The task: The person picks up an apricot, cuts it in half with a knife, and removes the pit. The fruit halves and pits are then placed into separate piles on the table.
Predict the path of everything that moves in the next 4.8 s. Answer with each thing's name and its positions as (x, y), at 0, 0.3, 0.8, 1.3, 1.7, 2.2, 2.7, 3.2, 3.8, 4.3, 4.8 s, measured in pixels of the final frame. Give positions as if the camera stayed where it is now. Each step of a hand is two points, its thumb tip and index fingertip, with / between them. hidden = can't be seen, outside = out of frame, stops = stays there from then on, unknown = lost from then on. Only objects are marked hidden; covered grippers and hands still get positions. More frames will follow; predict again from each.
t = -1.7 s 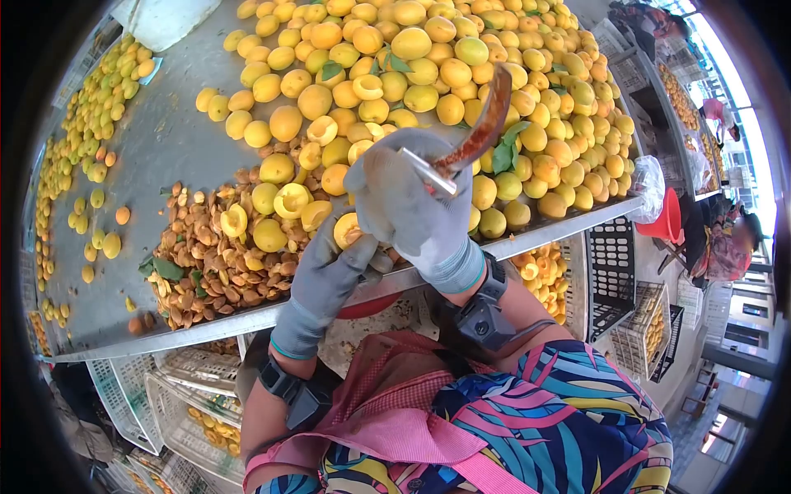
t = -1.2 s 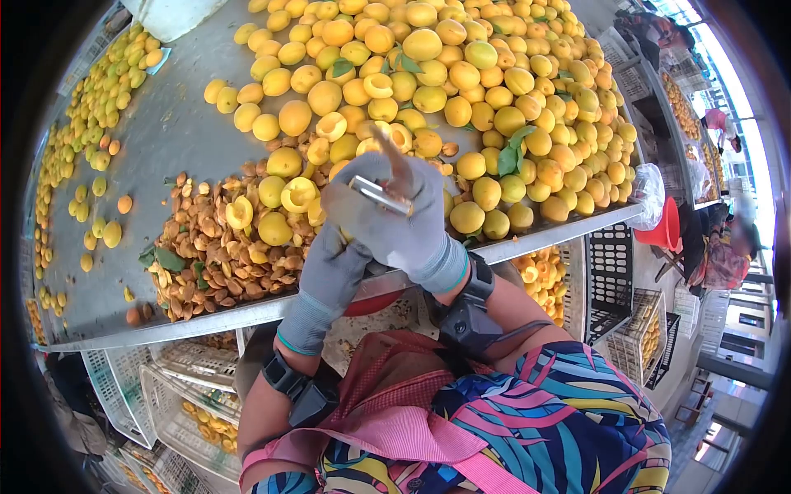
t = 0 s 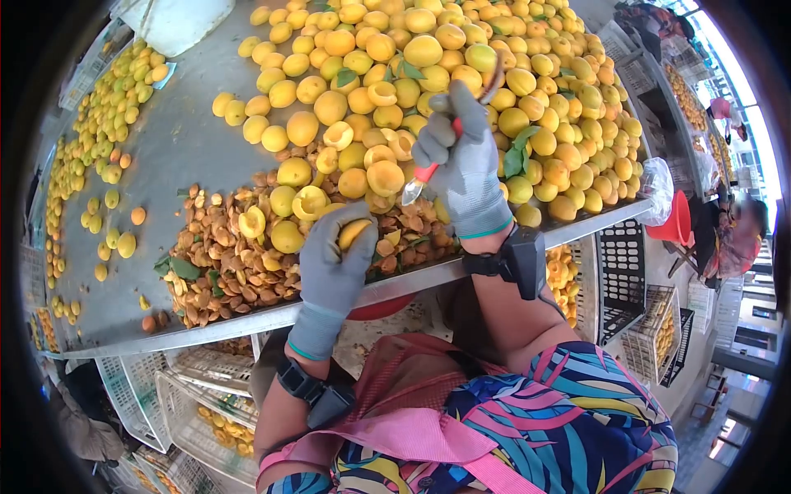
red-handled curved pitting knife: (460, 126) (422, 122) (360, 188) (363, 182) (365, 186) (363, 193) (345, 235) (343, 244) stops
orange-yellow apricot: (353, 183) (353, 183) (327, 219) (312, 213) (317, 210) (309, 223) (288, 220) (282, 232) (291, 234) (283, 238) (283, 238)
left hand: (369, 230)/(361, 210) (355, 230)/(349, 209) (292, 222)/(295, 204) (334, 222)/(309, 178) (342, 229)/(305, 191) (337, 233)/(307, 183) (275, 217)/(312, 184) (282, 231)/(317, 193) (310, 232)/(320, 199) (305, 231)/(304, 194) (311, 235)/(302, 199)
right hand: (459, 89)/(438, 106) (397, 123)/(395, 128) (353, 203)/(352, 174) (338, 195)/(335, 187) (336, 205)/(336, 188) (337, 207)/(332, 197) (331, 246)/(334, 174) (331, 260)/(335, 182) (330, 259)/(335, 180) (329, 262)/(325, 185) (333, 263)/(324, 191)

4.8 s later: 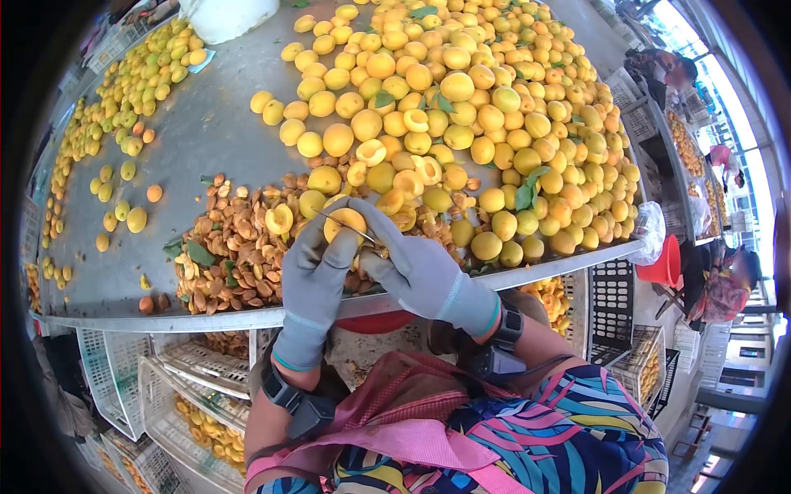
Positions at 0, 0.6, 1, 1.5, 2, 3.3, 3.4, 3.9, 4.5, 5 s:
red-handled curved pitting knife: (379, 248) (380, 243) (378, 245) (372, 248) (372, 259) (427, 191) (407, 204) (404, 223) (424, 194) (492, 183)
orange-yellow apricot: (345, 227) (348, 223) (350, 227) (346, 228) (340, 240) (371, 244) (373, 242) (378, 245) (381, 246) (382, 251)
left hand: (353, 234)/(344, 202) (359, 229)/(344, 198) (362, 231)/(346, 202) (360, 229)/(343, 206) (360, 240)/(351, 229) (391, 251)/(379, 217) (396, 247)/(380, 212) (399, 255)/(384, 216) (388, 251)/(390, 213) (405, 253)/(398, 236)
right hand: (366, 265)/(368, 197) (369, 260)/(369, 198) (370, 259)/(371, 203) (365, 264)/(370, 204) (364, 273)/(360, 212) (405, 202)/(403, 191) (387, 221)/(394, 204) (386, 242)/(388, 237) (405, 204)/(393, 210) (462, 160)/(444, 148)

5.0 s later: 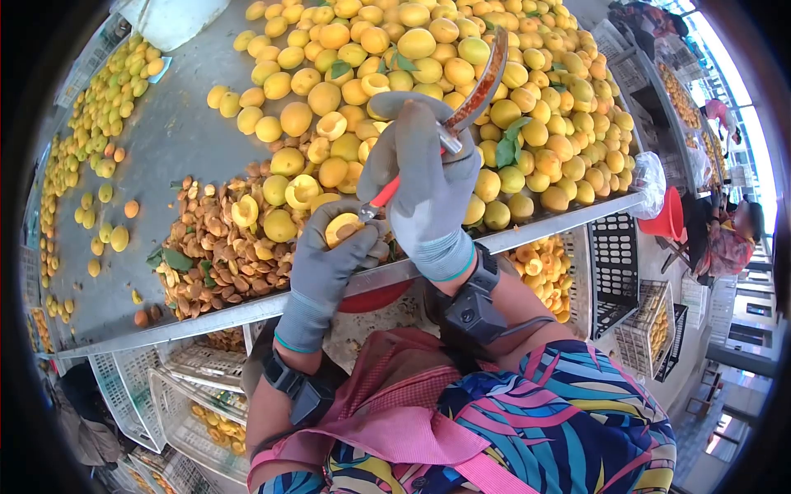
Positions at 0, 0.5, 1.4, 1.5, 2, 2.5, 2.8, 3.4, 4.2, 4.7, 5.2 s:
red-handled curved pitting knife: (442, 138) (378, 165) (425, 110) (450, 102) (523, 94) (512, 148) (474, 160) (409, 157) (379, 176) (359, 189) (364, 182)
orange-yellow apricot: (345, 230) (335, 233) (373, 209) (374, 203) (365, 207) hidden hidden hidden hidden hidden hidden
greenish-yellow apricot: (277, 189) (277, 189) (277, 189) (277, 189) (277, 189) (275, 187) (275, 187) (277, 174) (341, 184) (327, 200) (333, 202)
left hand: (369, 229)/(362, 211) (371, 227)/(359, 209) (398, 208)/(401, 206) (402, 201)/(398, 198) (388, 201)/(379, 192) (276, 191)/(259, 167) (283, 202)/(261, 172) (277, 171)/(269, 156) (336, 194)/(347, 157) (310, 208)/(331, 175) (325, 202)/(334, 173)
right hand: (399, 116)/(380, 107) (324, 172)/(320, 164) (439, 84)/(411, 105) (462, 74)/(431, 96) (506, 79)/(476, 95) (491, 152)/(480, 156) (453, 169)/(443, 177) (400, 160)/(381, 146) (368, 187)/(365, 140) (341, 201)/(347, 147) (347, 193)/(351, 151)

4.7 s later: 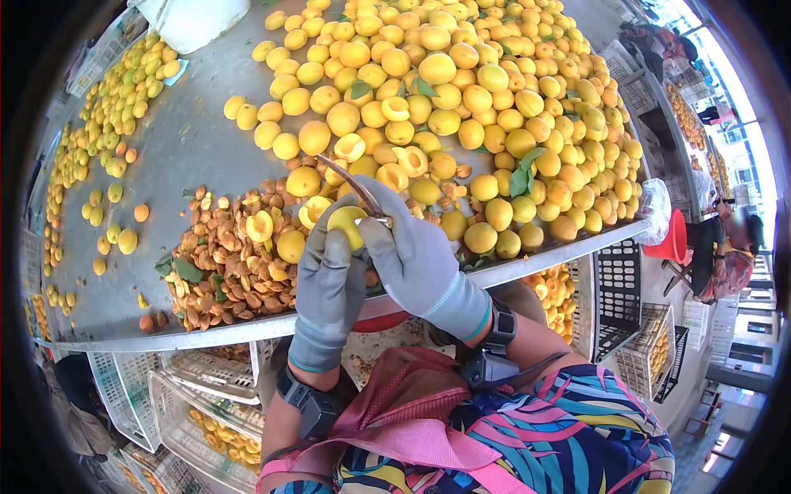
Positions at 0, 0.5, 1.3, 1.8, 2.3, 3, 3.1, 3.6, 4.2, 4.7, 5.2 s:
red-handled curved pitting knife: (382, 220) (386, 213) (399, 226) (396, 232) (395, 234) (393, 230) (398, 236) (397, 241) (382, 237) (380, 244) (394, 252)
greenish-yellow apricot: (347, 227) (354, 228) (362, 202) (359, 212) (358, 217) (356, 217) (356, 223) (357, 227) (349, 217) (349, 224) (356, 235)
left hand: (332, 236)/(351, 202) (347, 231)/(355, 200) (338, 207)/(366, 184) (349, 220)/(356, 188) (354, 226)/(356, 196) (353, 225)/(358, 201) (357, 230)/(352, 200) (360, 236)/(352, 201) (358, 231)/(344, 198) (368, 229)/(353, 207) (374, 241)/(358, 216)
right hand: (364, 231)/(371, 177) (370, 224)/(373, 179) (391, 237)/(393, 190) (387, 250)/(392, 187) (387, 252)/(386, 186) (382, 249)/(381, 185) (387, 251)/(382, 191) (385, 254)/(374, 200) (370, 252)/(369, 187) (372, 260)/(370, 193) (380, 267)/(370, 207)

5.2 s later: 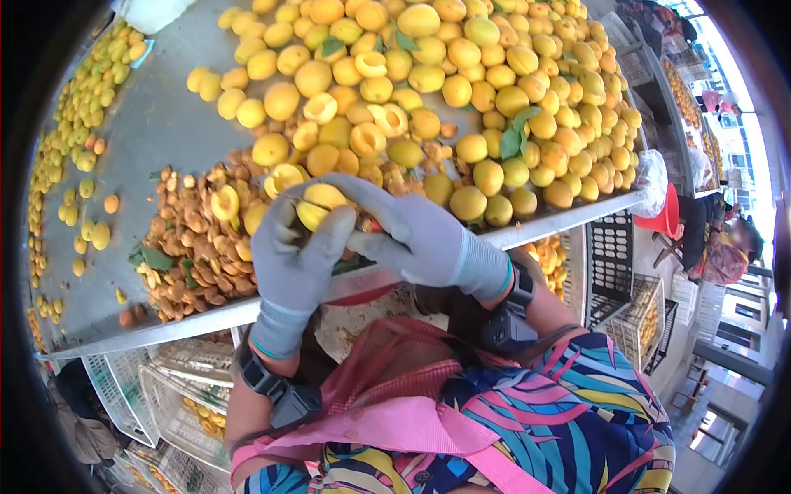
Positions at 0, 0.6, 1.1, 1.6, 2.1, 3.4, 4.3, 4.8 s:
red-handled curved pitting knife: (368, 225) (352, 236) (374, 280) (370, 283) (374, 243) (387, 215) (422, 148) (406, 174)
greenish-yellow apricot: (323, 207) (308, 212) (334, 260) (336, 270) (344, 225) (350, 200) (323, 215) (336, 232)
left hand: (344, 212)/(326, 184) (335, 211)/(324, 191) (364, 271)/(375, 252) (351, 284)/(358, 252) (358, 238)/(353, 205) (352, 212)/(344, 179) (341, 221)/(325, 178) (373, 240)/(353, 205)
right hand: (352, 243)/(339, 173) (342, 253)/(329, 167) (352, 300)/(312, 228) (350, 303)/(315, 245) (350, 268)/(330, 201) (355, 234)/(354, 179) (392, 152)/(424, 87) (342, 158)/(354, 100)

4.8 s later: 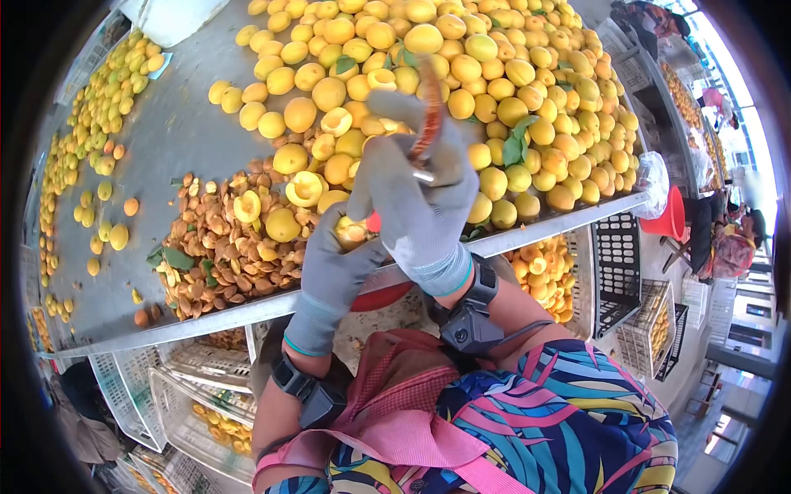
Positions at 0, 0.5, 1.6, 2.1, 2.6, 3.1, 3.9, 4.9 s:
red-handled curved pitting knife: (417, 168) (447, 126) (366, 156) (399, 142) (374, 180) (332, 217) (443, 115) (394, 144)
greenish-yellow apricot: (353, 231) (363, 229) (359, 232) (372, 241) hidden hidden (375, 219) (365, 231)
left hand: (387, 238)/(369, 207) (398, 235)/(380, 211) (398, 240)/(388, 215) (408, 257)/(406, 220) (398, 256)/(405, 227) (399, 260)/(403, 226) (373, 211)/(381, 195) (368, 212)/(383, 215)
right hand: (364, 154)/(373, 108) (400, 108)/(390, 146) (314, 179)/(318, 177) (391, 162)/(352, 166) (334, 202)/(327, 194) (318, 260)/(306, 229) (432, 95)/(410, 143) (359, 158)/(355, 174)

